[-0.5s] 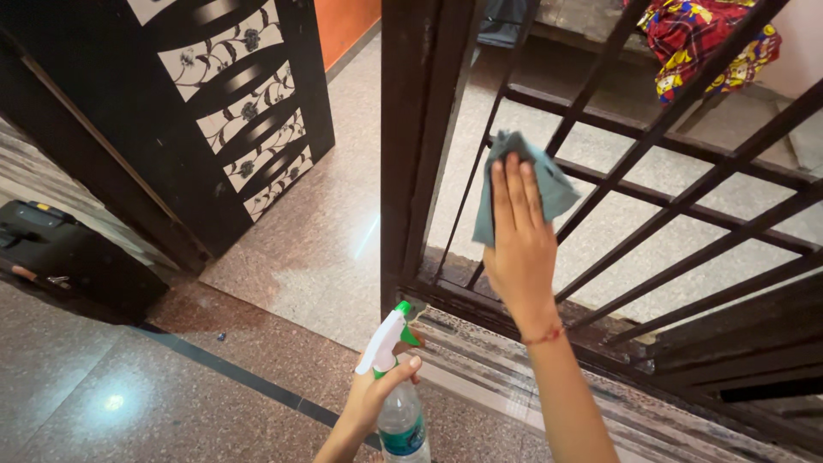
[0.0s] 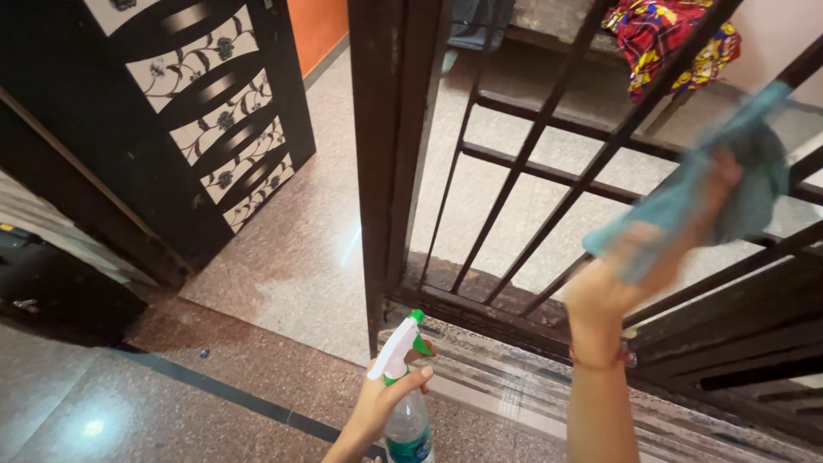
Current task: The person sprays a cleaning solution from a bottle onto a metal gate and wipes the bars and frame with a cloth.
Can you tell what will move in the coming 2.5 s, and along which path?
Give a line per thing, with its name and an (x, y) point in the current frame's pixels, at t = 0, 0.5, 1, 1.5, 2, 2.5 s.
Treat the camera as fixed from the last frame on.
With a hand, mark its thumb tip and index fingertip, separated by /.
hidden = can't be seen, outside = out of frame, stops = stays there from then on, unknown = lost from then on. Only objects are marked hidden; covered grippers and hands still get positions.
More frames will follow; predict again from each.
blue-gray cloth: (701, 186) (605, 136) (602, 136) (606, 139) (577, 173) (613, 135)
clear spray bottle with white and green nozzle: (405, 399) (414, 390) (422, 395) (419, 396) (417, 397) (408, 398)
left hand: (426, 371)/(425, 341) (440, 371)/(437, 342) (448, 376)/(448, 353) (445, 376)/(445, 349) (444, 375)/(444, 346) (432, 373)/(431, 343)
right hand: (635, 222)/(684, 171) (497, 123)/(549, 152) (514, 104)/(547, 125) (515, 149)/(577, 98) (493, 193)/(547, 160) (521, 138)/(578, 96)

